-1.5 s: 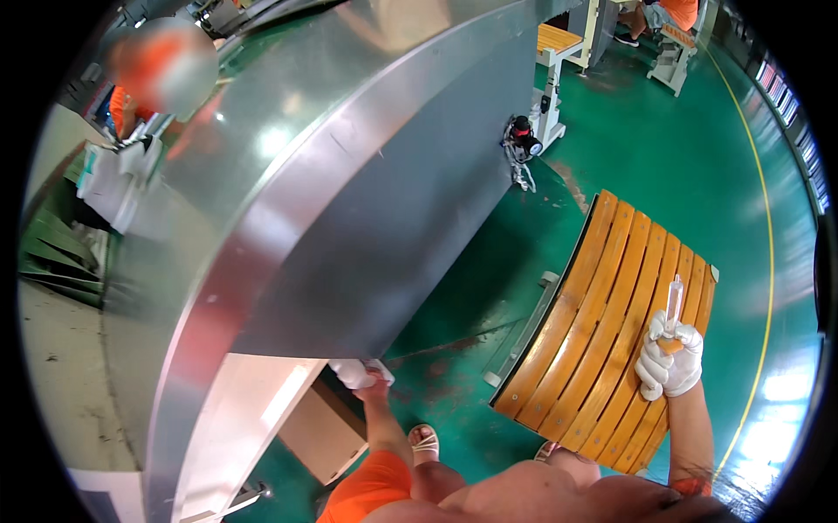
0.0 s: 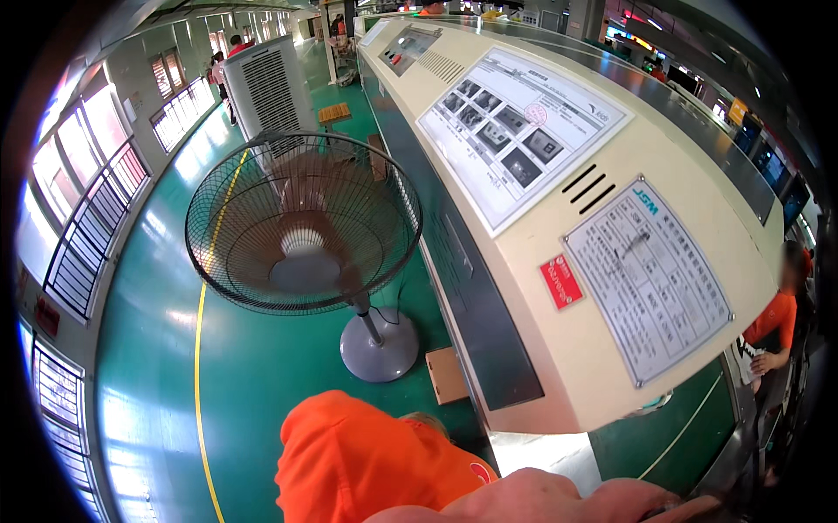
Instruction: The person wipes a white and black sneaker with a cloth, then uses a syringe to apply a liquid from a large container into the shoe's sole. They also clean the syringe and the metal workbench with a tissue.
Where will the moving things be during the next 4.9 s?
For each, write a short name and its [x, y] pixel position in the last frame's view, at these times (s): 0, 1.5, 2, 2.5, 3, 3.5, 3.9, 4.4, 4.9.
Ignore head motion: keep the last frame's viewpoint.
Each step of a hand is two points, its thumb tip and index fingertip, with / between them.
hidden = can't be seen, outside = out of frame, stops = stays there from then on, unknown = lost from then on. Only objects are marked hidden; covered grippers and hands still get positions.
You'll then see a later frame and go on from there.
left hand: [481, 493]/[474, 492] [456, 476]/[455, 470] outside outside outside outside outside outside outside
right hand: [604, 497]/[597, 494] outside outside outside outside outside outside outside outside

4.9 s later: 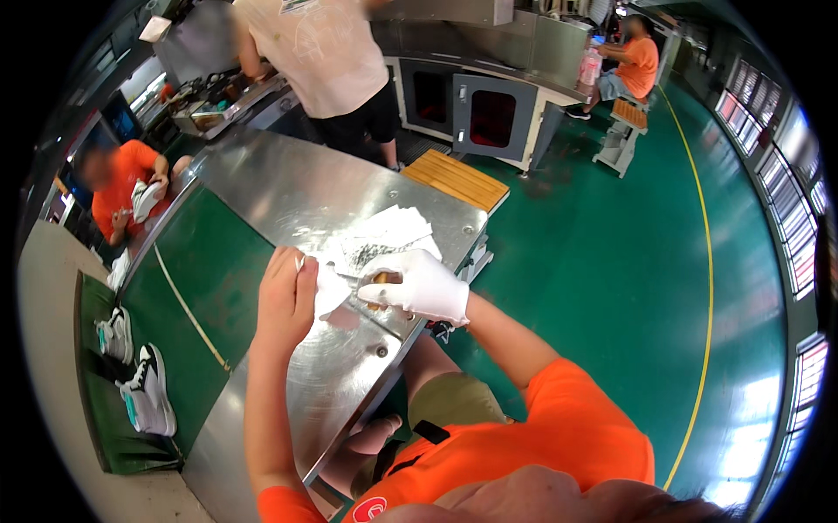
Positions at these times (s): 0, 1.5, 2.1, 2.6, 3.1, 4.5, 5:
clear syringe with orange flange: [373, 280] [405, 244] [406, 240] [397, 244] [403, 222] [406, 237] [417, 236]
crumpled white tissue: [327, 285] [320, 251] [306, 236] [293, 252] [338, 241] [333, 256] [339, 257]
stained white tissue pad: [386, 245] [386, 245] [386, 245] [378, 248] [372, 227] [382, 251] [392, 229]
left hand: [310, 260]/[306, 274] [314, 248]/[320, 255] [297, 242]/[311, 241] [283, 256]/[301, 253] [338, 246]/[330, 232] [362, 275]/[359, 274] [377, 271]/[371, 264]
right hand: [365, 291]/[365, 285] [402, 246]/[404, 247] [401, 246]/[407, 243] [410, 267]/[387, 231] [401, 239]/[394, 211] [407, 260]/[410, 229] [411, 257]/[407, 223]

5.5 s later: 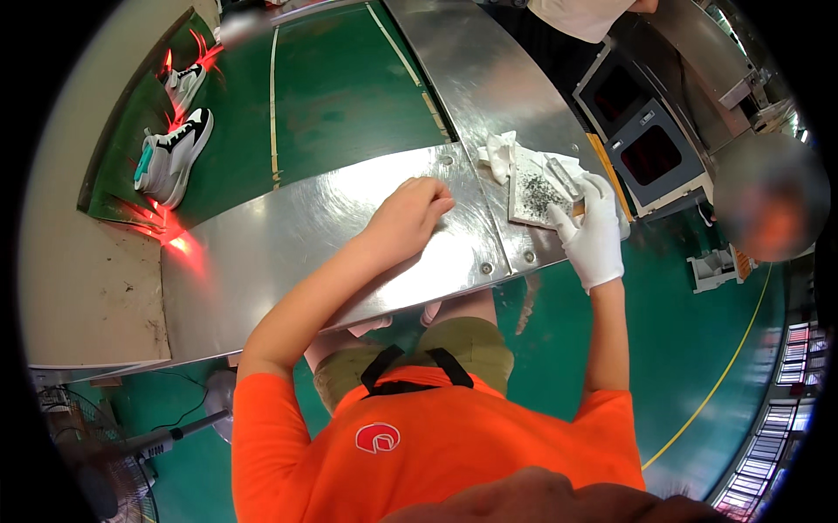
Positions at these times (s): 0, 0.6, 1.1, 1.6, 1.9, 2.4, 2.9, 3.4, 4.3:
clear syringe with orange flange: [572, 192] [252, 200] [290, 257] [299, 264] [286, 271] [260, 260] [303, 249] [297, 201] [352, 158]
small green needle tip: hidden [241, 175] [288, 251] [303, 251] [287, 258] [253, 230] [333, 238] hidden hidden
left hand: [449, 205]/[444, 203] [243, 174]/[256, 168] [286, 245]/[289, 248] [303, 248]/[299, 249] [279, 250]/[276, 251] [240, 237]/[262, 239] [328, 241]/[330, 237] [298, 205]/[297, 198] [275, 176]/[283, 176]
right hand: [549, 211]/[568, 179] [293, 175]/[306, 166] [293, 204]/[321, 215] [307, 211]/[319, 215] [300, 203]/[309, 216] [311, 180]/[303, 175] [321, 178]/[326, 190] [296, 234]/[292, 206] [339, 175]/[338, 182]

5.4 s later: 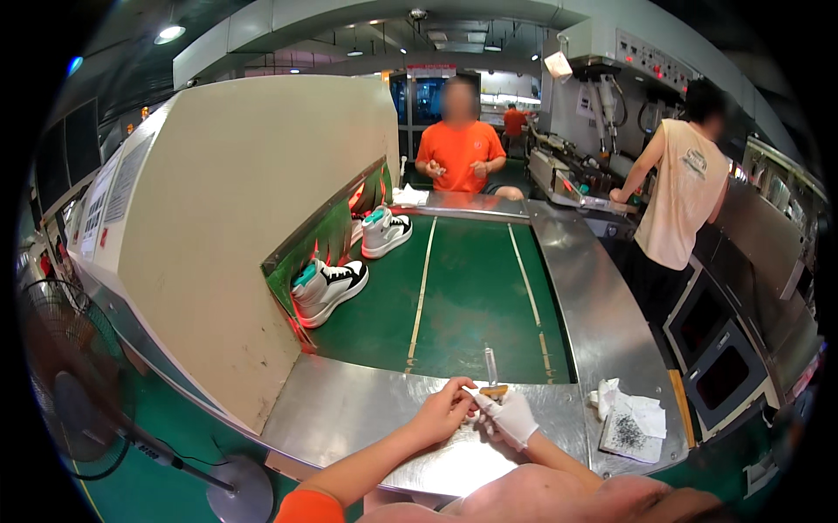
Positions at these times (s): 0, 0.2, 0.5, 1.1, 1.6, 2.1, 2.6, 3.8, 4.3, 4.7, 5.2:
clear syringe with orange flange: [494, 386] [483, 386] [499, 382] [507, 379] [503, 385] [517, 376] [506, 370] [501, 366] [499, 366] [500, 367] [504, 371]
left hand: [467, 401]/[471, 388] [461, 397]/[463, 385] [473, 394]/[470, 385] [463, 391]/[465, 382] [472, 404]/[475, 399] [452, 368]/[448, 370] [445, 372]/[449, 362] [282, 205]/[261, 178] [415, 336]/[408, 308] [427, 354]/[425, 328] [432, 357]/[429, 329]
right hand: [477, 396]/[477, 406] [470, 396]/[470, 407] [483, 394]/[485, 405] [497, 382]/[497, 405] [488, 389]/[492, 409] [504, 376]/[512, 401] [496, 371]/[499, 391] [492, 372]/[492, 388] [488, 371]/[487, 389] [494, 375]/[493, 394] [500, 378]/[499, 398]

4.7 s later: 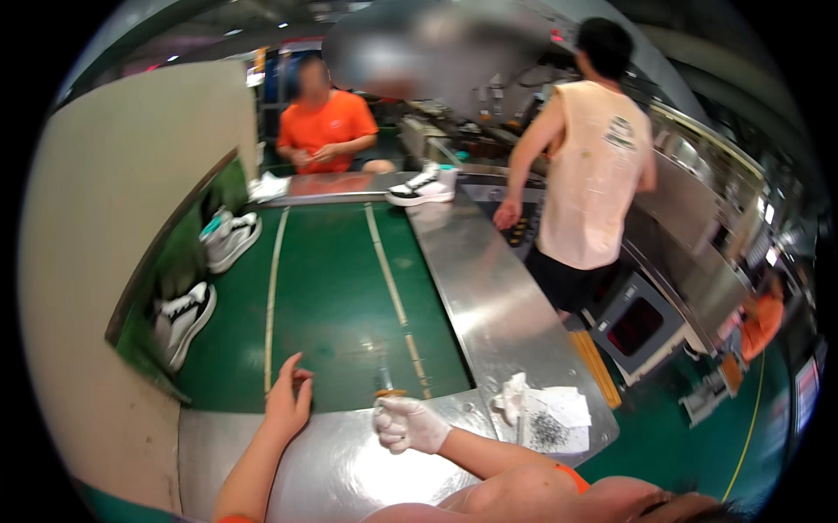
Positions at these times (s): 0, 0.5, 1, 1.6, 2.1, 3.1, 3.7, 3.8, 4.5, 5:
clear syringe with orange flange: [388, 388] [393, 392] [396, 396] [393, 393] [389, 387] [437, 362] [430, 375] [430, 378] [469, 364] [463, 366]
left hand: [307, 383]/[297, 355] [313, 386]/[302, 356] [312, 386]/[302, 357] [313, 381]/[304, 353] [317, 386]/[317, 363] [463, 441]/[456, 434] [467, 462]/[476, 454] [467, 464]/[478, 456] [474, 455]/[454, 441] [462, 449]/[454, 440]
right hand: [384, 397]/[387, 419] [391, 400]/[396, 424] [395, 404]/[399, 428] [390, 403]/[396, 428] [382, 395]/[386, 415] [424, 371]/[430, 366] [418, 386]/[419, 382] [417, 387]/[416, 384] [454, 360]/[442, 369] [449, 363]/[439, 371]

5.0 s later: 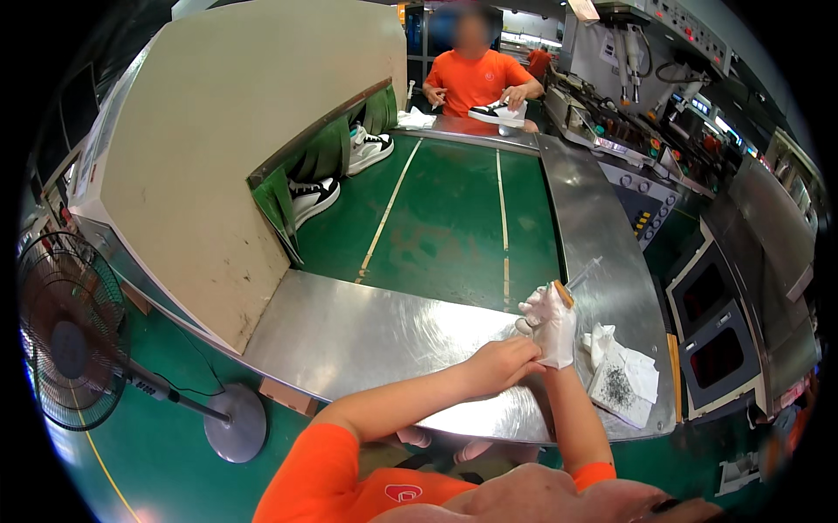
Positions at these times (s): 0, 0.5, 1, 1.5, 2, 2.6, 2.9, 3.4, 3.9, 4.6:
clear syringe with orange flange: [566, 292] [574, 290] [576, 290] [573, 290] [557, 290] [554, 292] [571, 284] [571, 301] [560, 302] [543, 297]
left hand: [539, 371]/[534, 359] [537, 365]/[534, 356] [534, 366]/[536, 355] [538, 383]/[539, 374] [544, 383]/[535, 364] [535, 391]/[537, 385] [544, 395]/[546, 394] [535, 357]/[550, 356] [540, 381]/[537, 389] [529, 367]/[534, 363]
right hand: [554, 284]/[542, 291] [562, 281]/[550, 289] [564, 280]/[552, 289] [562, 281]/[551, 290] [543, 287]/[535, 295] [540, 287]/[533, 296] [561, 280]/[545, 291] [568, 306]/[550, 319] [556, 312]/[536, 323] [533, 305]/[521, 314]

